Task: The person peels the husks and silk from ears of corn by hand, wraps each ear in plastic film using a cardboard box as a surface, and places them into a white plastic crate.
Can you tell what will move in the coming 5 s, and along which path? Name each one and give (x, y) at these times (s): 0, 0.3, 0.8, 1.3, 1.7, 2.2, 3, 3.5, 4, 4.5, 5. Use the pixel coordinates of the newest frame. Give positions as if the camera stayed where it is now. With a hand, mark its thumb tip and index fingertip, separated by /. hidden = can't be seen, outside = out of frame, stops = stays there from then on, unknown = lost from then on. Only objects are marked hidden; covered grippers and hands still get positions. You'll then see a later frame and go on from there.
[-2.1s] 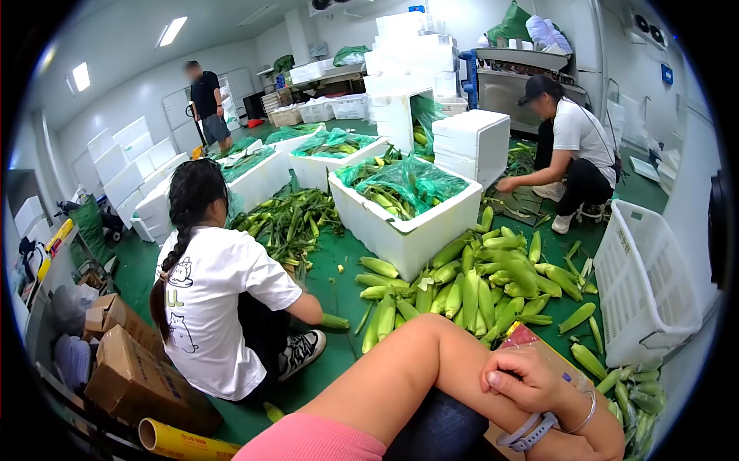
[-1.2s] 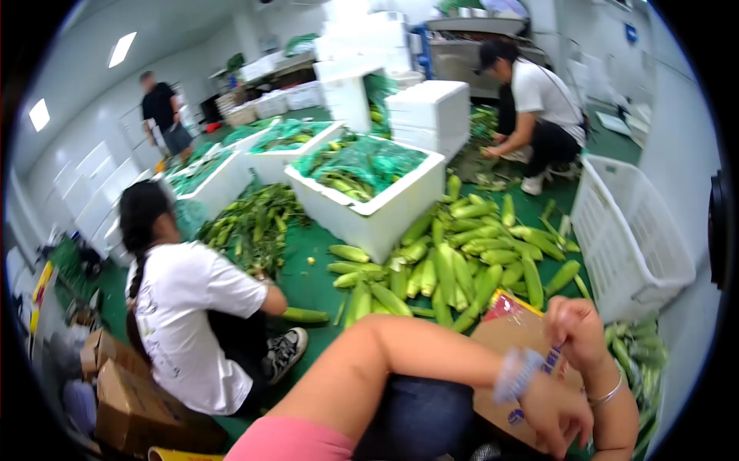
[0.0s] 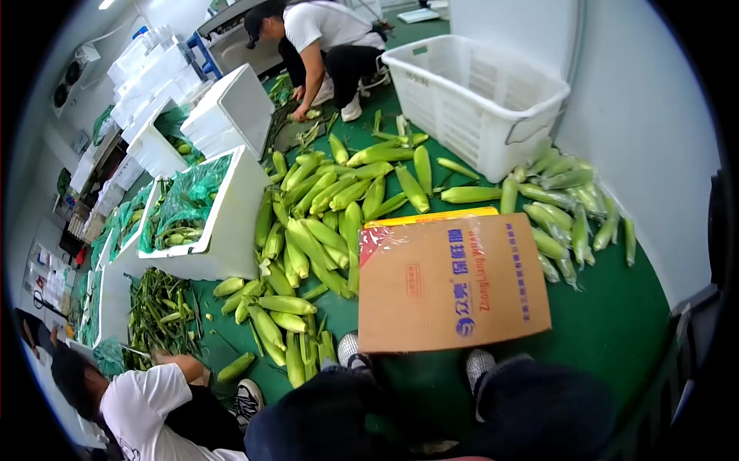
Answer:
ear of corn: (353, 240) (354, 241) (354, 243) (355, 245) (341, 225) (443, 226) (438, 259) (444, 304) (430, 314) (379, 296) (462, 303)
left hand: (312, 384)/(309, 387) (305, 390)/(302, 391) (346, 413)/(350, 413) (346, 248)/(340, 258) (340, 226)/(345, 233) (411, 237)/(424, 212) (365, 299)/(361, 300) (463, 327)/(457, 292) (437, 327)/(449, 305) (387, 289)/(400, 281) (433, 281)/(432, 286)
right hand: (543, 368)/(542, 364) (535, 408)/(535, 403) (501, 434)/(500, 432) (494, 292)/(495, 300) (473, 247)/(491, 252) (537, 262)/(531, 264) (455, 274)/(448, 249) (442, 266)/(434, 244) (468, 227)/(465, 219) (423, 314)/(416, 297) (489, 275)/(481, 265)

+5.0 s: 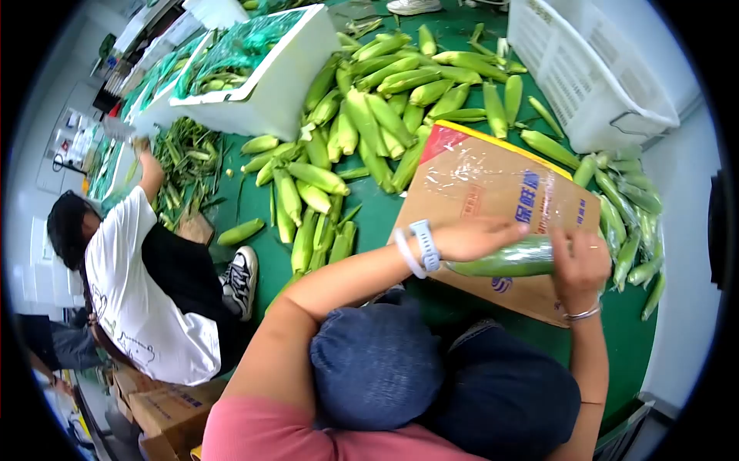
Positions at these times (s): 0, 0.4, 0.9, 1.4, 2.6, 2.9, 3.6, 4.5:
ear of corn: (514, 257) (623, 211) hidden hidden hidden hidden hidden hidden
ear of corn: (313, 196) (314, 197) (404, 136) (554, 193) (522, 223) (535, 187) (382, 223) (621, 194)
left hand: (506, 220)/(497, 223) (314, 183)/(302, 196) (399, 183)/(397, 151) (505, 196)/(531, 172) (513, 269)/(536, 221) (526, 216)/(538, 175) (389, 208)/(410, 218) (331, 170)/(327, 156)
right hand: (563, 245)/(562, 230) (629, 239)/(645, 227) (556, 232)/(567, 244) (602, 205)/(594, 201) (519, 166)/(522, 160) (548, 179)/(550, 167) (498, 219)/(507, 197) (626, 230)/(645, 214)

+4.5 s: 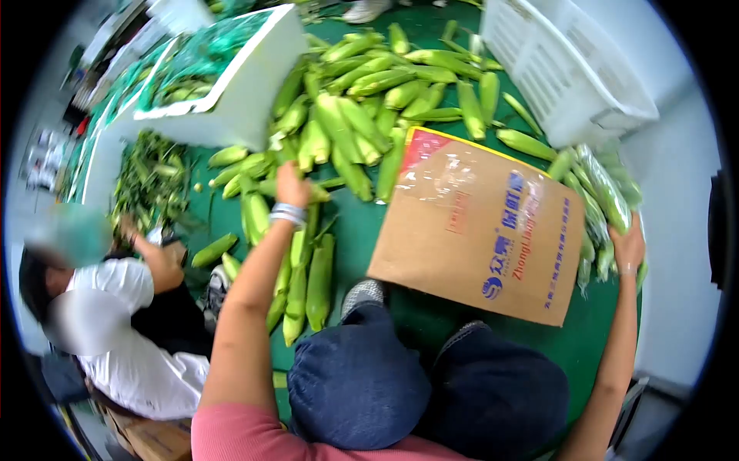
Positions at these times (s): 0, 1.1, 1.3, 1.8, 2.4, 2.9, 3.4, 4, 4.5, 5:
ear of corn: (605, 191) (595, 211) (595, 211) (595, 211) (595, 211) (595, 211) (595, 211) hidden hidden hidden
ear of corn: (294, 190) (510, 186) (496, 174) (457, 281) (506, 205) (381, 305) (457, 248) (635, 213) hidden hidden
ear of corn: hidden hidden hidden hidden hidden hidden hidden (310, 219) (308, 216) (524, 153)
yellow roll of plastic film: (473, 144) (473, 144) (473, 144) (473, 144) (486, 151) (494, 151) stops
left hand: (305, 181)/(300, 167) (498, 200)/(521, 172) (465, 205)/(459, 180) (419, 276)/(418, 283) (504, 240)/(515, 193) (376, 319)/(403, 312) (465, 200)/(446, 192) (300, 216)/(290, 218) (312, 245)/(294, 229) (490, 177)/(495, 131)
right hand: (611, 226)/(629, 209) (528, 179)/(530, 162) (497, 187)/(506, 154) (474, 299)/(477, 269) (520, 176)/(524, 170) (509, 200)/(517, 180) (487, 283)/(490, 270) (628, 243)/(641, 240) (558, 248)/(568, 227) (535, 230)/(540, 241)

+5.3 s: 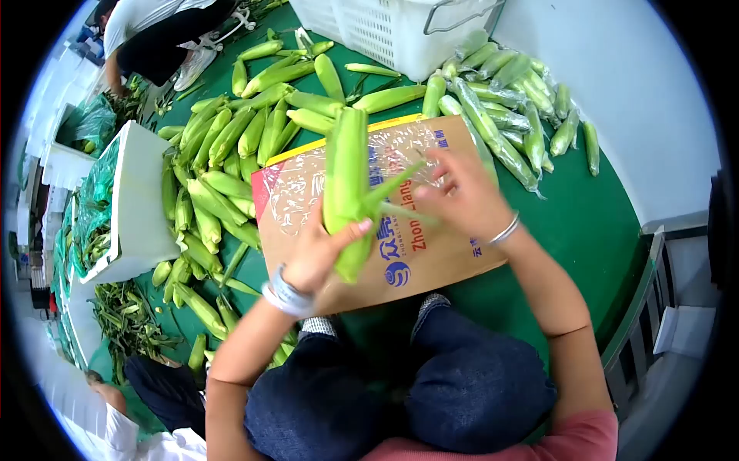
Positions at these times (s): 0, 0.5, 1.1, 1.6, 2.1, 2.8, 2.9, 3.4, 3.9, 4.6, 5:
ear of corn: (348, 190) (316, 265) (262, 263) (278, 278) (266, 280) (239, 290) (232, 281) (347, 156) (321, 170) (356, 280) (363, 183)
yellow roll of plastic film: (375, 126) (375, 126) (375, 126) (375, 126) (375, 126) (375, 126) (375, 126) (375, 126) (375, 126) (375, 126) (338, 138)
bunch of corn husk leaves: hidden hidden hidden (341, 273) (325, 84) hidden hidden hidden hidden hidden hidden
pale corn husk leaf: hidden hidden hidden hidden (305, 253) (310, 145) (317, 67) (346, 60) stops
left hand: (365, 223)/(345, 189) (296, 249)/(329, 237) (271, 270)/(281, 242) (277, 290)/(291, 252) (271, 279)/(291, 252) (220, 278)/(248, 258) (223, 275)/(237, 253) (342, 174)/(339, 135) (321, 218)/(296, 202) (380, 313)/(369, 291) (370, 205)/(362, 160)
right hand: (424, 190)/(438, 170) (349, 269)/(350, 272) (304, 293)/(319, 268) (348, 303)/(342, 283) (330, 60)/(340, 72) (324, 191)/(331, 190) (362, 113)/(378, 107) (461, 142)/(460, 151) (325, 181)/(312, 143) (353, 241)/(351, 231) (379, 140)/(376, 133)

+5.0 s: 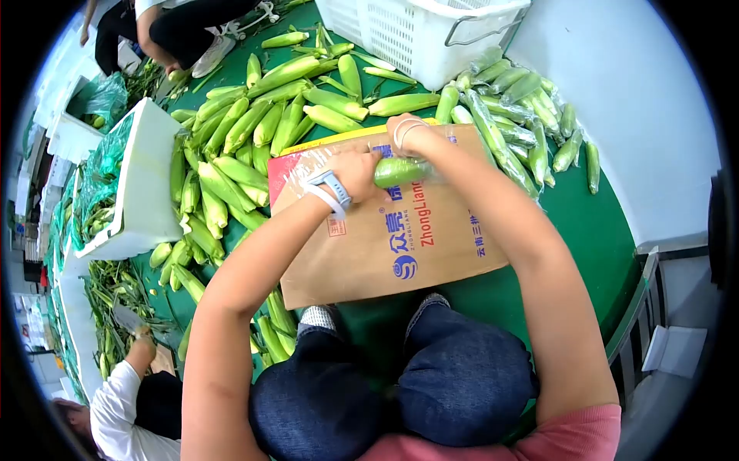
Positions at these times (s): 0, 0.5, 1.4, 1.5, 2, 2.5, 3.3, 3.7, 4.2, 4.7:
ear of corn: (387, 173) (286, 317) (473, 122) (500, 101) (494, 114) stops
ear of corn: hidden hidden (272, 325) (279, 319) (205, 293) (339, 149) (367, 226) (366, 237) (370, 245) (331, 259)
left hand: (383, 200)/(380, 157) (283, 330)/(298, 320) (255, 283)/(256, 291) (277, 311)/(259, 312) (210, 299)/(197, 292) (327, 144)/(330, 148) (269, 274)/(272, 282) (393, 252)/(382, 210) (369, 266)/(384, 235) (313, 248)/(334, 229)
right hand: (397, 140)/(394, 133) (397, 194)/(396, 167) (495, 154)/(507, 128) (514, 129)/(528, 105) (442, 193)/(463, 177) (479, 168)/(475, 172) (388, 246)/(374, 208) (378, 182)/(378, 160) (410, 144)/(406, 133) (346, 299)/(328, 280)

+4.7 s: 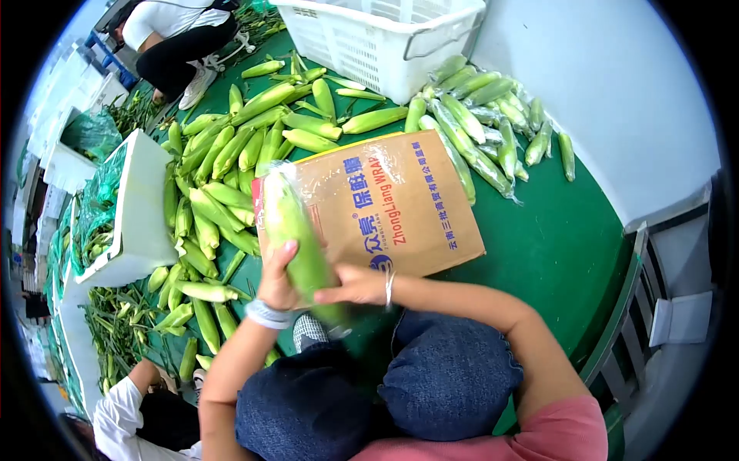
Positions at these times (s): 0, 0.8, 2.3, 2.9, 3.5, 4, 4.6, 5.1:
ear of corn: (303, 251) (488, 92) (468, 99) hidden hidden hidden hidden hidden
ear of corn: hidden (205, 290) (357, 148) (331, 245) (326, 174) (279, 336) (319, 239) (509, 82)
yellow roll of plastic film: (341, 148) (341, 148) (341, 148) (341, 148) (322, 154) stops
left hand: (288, 244)/(308, 230) (212, 284)/(213, 300) (328, 181)/(326, 153) (271, 301)/(273, 305) (355, 203)/(342, 164) (283, 338)/(297, 329) (284, 208)/(273, 213) (224, 290)/(216, 296)
right hand: (321, 290)/(306, 278) (492, 112)/(507, 99) (338, 158)/(332, 140) (361, 255)/(355, 228) (348, 139)/(350, 136) (362, 180)/(356, 162) (364, 248)/(357, 227) (521, 99)/(528, 97)

